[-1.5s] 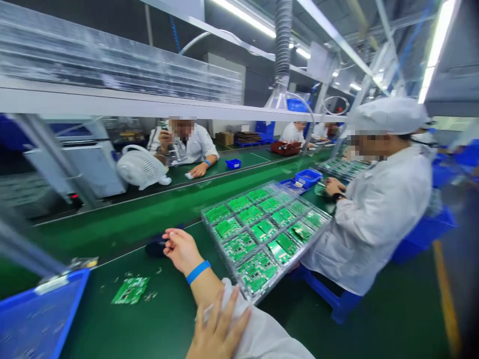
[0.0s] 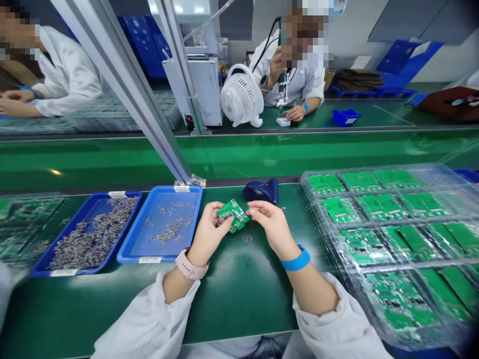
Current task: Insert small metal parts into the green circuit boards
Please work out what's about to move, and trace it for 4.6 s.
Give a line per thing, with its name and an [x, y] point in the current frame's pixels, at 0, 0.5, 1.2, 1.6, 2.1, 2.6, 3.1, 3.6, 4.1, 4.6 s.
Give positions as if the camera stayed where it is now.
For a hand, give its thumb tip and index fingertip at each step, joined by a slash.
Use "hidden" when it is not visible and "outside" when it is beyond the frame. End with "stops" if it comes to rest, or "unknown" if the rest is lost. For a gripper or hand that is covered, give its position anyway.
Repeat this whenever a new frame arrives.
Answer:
left hand: [234, 217]/[224, 208] [227, 212]/[222, 214] [230, 213]/[233, 227] [231, 214]/[233, 229] [230, 214]/[233, 230] [231, 214]/[233, 230] [230, 214]/[232, 231] [230, 215]/[233, 231] [232, 215]/[234, 232] [233, 218]/[235, 235]
right hand: [249, 211]/[248, 205] [242, 220]/[241, 216] [245, 216]/[241, 214] [244, 219]/[234, 220] [242, 220]/[232, 221] [242, 222]/[234, 222] [241, 225]/[237, 225] [243, 221]/[240, 223] [243, 222]/[238, 226] [246, 224]/[240, 229]

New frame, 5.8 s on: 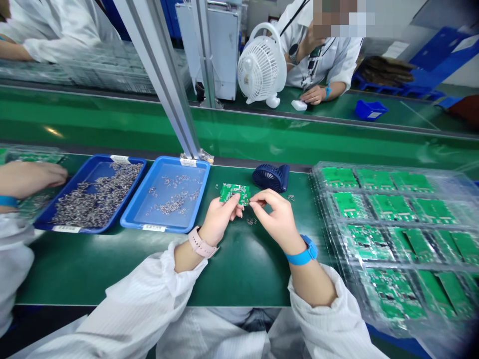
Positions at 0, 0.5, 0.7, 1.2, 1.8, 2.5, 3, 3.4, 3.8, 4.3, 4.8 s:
green circuit board: [234, 194] [234, 194] [233, 195] [258, 203] [401, 211] [350, 204] hidden hidden hidden hidden hidden
green circuit board: hidden hidden hidden hidden hidden hidden hidden hidden [244, 202] [223, 186] [233, 192]
left hand: [240, 193]/[242, 208] [240, 193]/[242, 208] [240, 194]/[242, 209] [247, 208]/[249, 217] [247, 204]/[254, 213] [249, 207]/[256, 214] [246, 203]/[252, 210] [244, 200]/[251, 209] [228, 187]/[242, 209] [213, 175]/[214, 189] [223, 182]/[229, 191]
right hand: [254, 203]/[251, 205] [256, 202]/[252, 205] [254, 203]/[250, 203] [273, 218]/[266, 221] [413, 213]/[405, 216] [358, 203]/[362, 208] unknown

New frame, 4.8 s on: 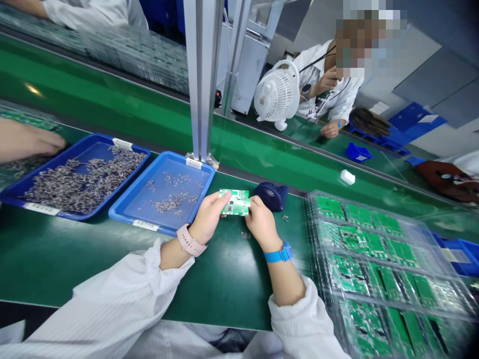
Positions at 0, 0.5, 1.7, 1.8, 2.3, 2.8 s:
left hand: [231, 192]/[233, 201] [234, 194]/[234, 205] [232, 198]/[226, 213] [231, 198]/[226, 213] [231, 198]/[226, 213] [230, 195]/[228, 208]
right hand: [247, 208]/[241, 209] [248, 208]/[243, 209] [247, 214]/[242, 217] [246, 214]/[240, 217] [244, 215]/[237, 218] [270, 218]/[264, 216]

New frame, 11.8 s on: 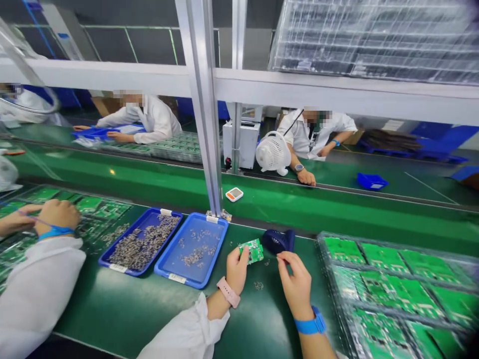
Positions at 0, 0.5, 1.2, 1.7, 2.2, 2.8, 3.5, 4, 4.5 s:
green circuit board: [251, 251] [252, 257] [251, 258] [250, 258] [256, 261] [390, 313] [360, 284] [356, 286] [356, 286]
left hand: [249, 245]/[246, 261] [251, 248]/[252, 256] [250, 248]/[249, 258] [248, 248]/[249, 255] [253, 251]/[253, 261] [257, 256]/[268, 266] [262, 259]/[269, 258] stops
right hand: [281, 259]/[277, 258] [271, 262]/[267, 263] [267, 264]/[263, 266] [264, 266]/[259, 268] [266, 264]/[266, 253] [426, 325]/[405, 297] [374, 271]/[360, 259] [371, 276]/[362, 268] [370, 278]/[363, 275]

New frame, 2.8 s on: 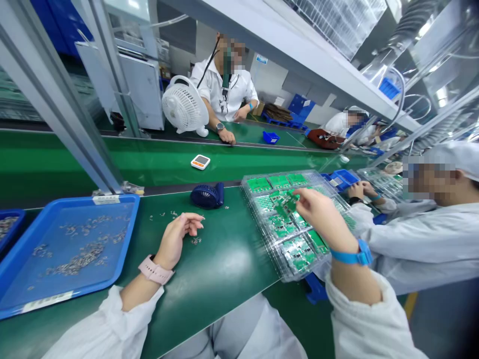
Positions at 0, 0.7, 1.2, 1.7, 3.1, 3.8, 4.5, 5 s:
green circuit board: [285, 202] [270, 199] [268, 202] [268, 202] [268, 202] hidden hidden hidden
green circuit board: hidden hidden hidden hidden hidden [257, 185] [225, 182] [175, 206]
left hand: [186, 213]/[201, 218] [192, 214]/[201, 212] [192, 214]/[201, 213] [193, 214]/[202, 214] [195, 214]/[203, 214] [194, 215]/[203, 215] [184, 210]/[199, 214] [169, 204]/[177, 213]
right hand: [299, 203]/[290, 194] [276, 190]/[269, 186] [275, 194]/[270, 192] [275, 196]/[271, 197] [285, 197]/[282, 191] [260, 187]/[263, 189] [232, 184]/[231, 186] [194, 219]/[188, 216]

